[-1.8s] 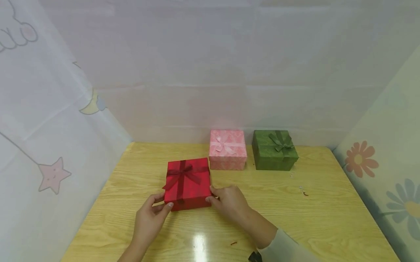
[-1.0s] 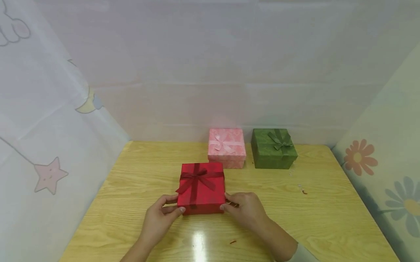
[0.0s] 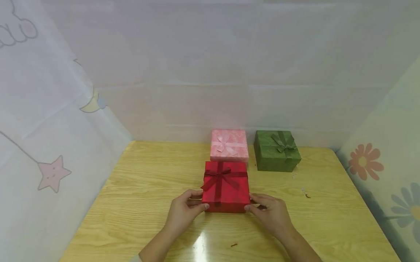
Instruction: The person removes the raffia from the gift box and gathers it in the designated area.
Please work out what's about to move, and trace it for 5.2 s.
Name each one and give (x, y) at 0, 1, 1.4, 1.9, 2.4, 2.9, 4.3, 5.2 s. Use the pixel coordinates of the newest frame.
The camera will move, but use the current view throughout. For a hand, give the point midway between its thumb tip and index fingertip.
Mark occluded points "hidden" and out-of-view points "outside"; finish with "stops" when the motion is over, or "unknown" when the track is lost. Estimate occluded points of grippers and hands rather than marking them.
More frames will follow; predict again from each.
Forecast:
red gift box lid with bow: (226, 183) (229, 179) (230, 176) (226, 173) (221, 169) (220, 174) (207, 182) (191, 187)
red gift box base: (226, 208) (231, 186) stops
left hand: (201, 200) (205, 196) (204, 194) (200, 190) (192, 187) (190, 185) (175, 185) (163, 201)
right hand: (242, 201) (246, 198) (246, 194) (244, 191) (239, 189) (241, 185) (226, 198) (210, 199)

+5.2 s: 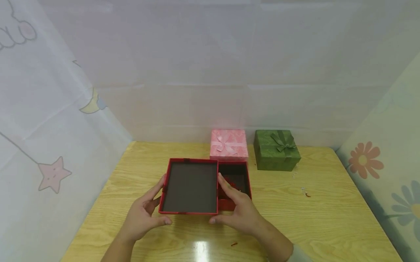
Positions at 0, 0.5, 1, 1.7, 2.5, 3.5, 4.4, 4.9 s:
red gift box lid with bow: (190, 186) (178, 189) (164, 191) (158, 194) (156, 194) (156, 176) (157, 170) (158, 170)
left hand: (162, 201) (150, 200) (136, 203) (134, 203) (133, 202) (136, 183) (138, 177) (135, 175)
right hand: (209, 198) (195, 200) (179, 203) (171, 202) (167, 200) (167, 183) (169, 178) (166, 177)

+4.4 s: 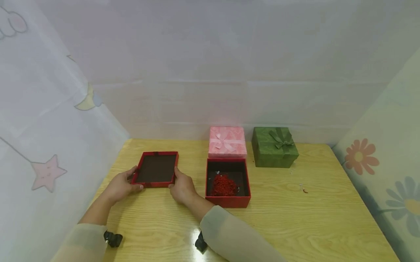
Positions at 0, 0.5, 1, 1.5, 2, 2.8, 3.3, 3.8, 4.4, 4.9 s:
left hand: (136, 176) (133, 174) (136, 170) (157, 172) (177, 175) (199, 183) (206, 186) stops
right hand: (167, 176) (165, 176) (165, 177) (178, 172) (198, 172) (211, 179) (209, 184) (207, 191) (208, 187) (214, 180)

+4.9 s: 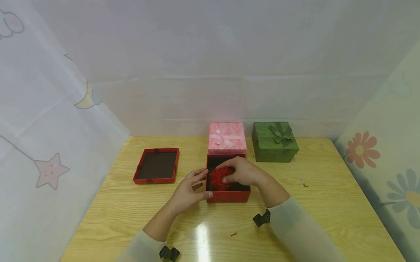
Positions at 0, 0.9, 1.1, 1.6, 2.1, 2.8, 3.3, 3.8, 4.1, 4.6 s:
bunch of red raffia: (222, 178) (233, 173) (238, 170) (253, 165) (271, 166) (294, 170) (307, 176) (316, 180) stops
right hand: (214, 176) (227, 167) (232, 165) (248, 160) (267, 162) (290, 166) (302, 172) (312, 175) (315, 173) (317, 169)

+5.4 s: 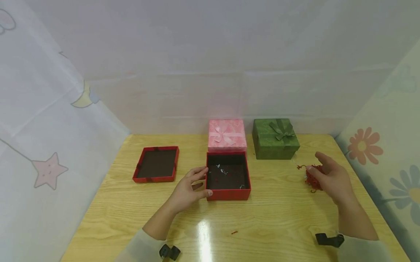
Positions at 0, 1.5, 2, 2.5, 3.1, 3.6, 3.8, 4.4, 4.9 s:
red gift box base: (228, 176) (228, 176) (228, 176) (228, 176) (221, 178) (210, 179) (205, 179) (192, 176) (185, 173)
left hand: (205, 179) (205, 179) (205, 179) (205, 179) (199, 182) (186, 184) (182, 184) (169, 181) (162, 178)
right hand: (307, 159) (240, 176) (239, 177) (239, 178) (232, 181) (221, 182) (216, 182) (202, 179) (194, 174)

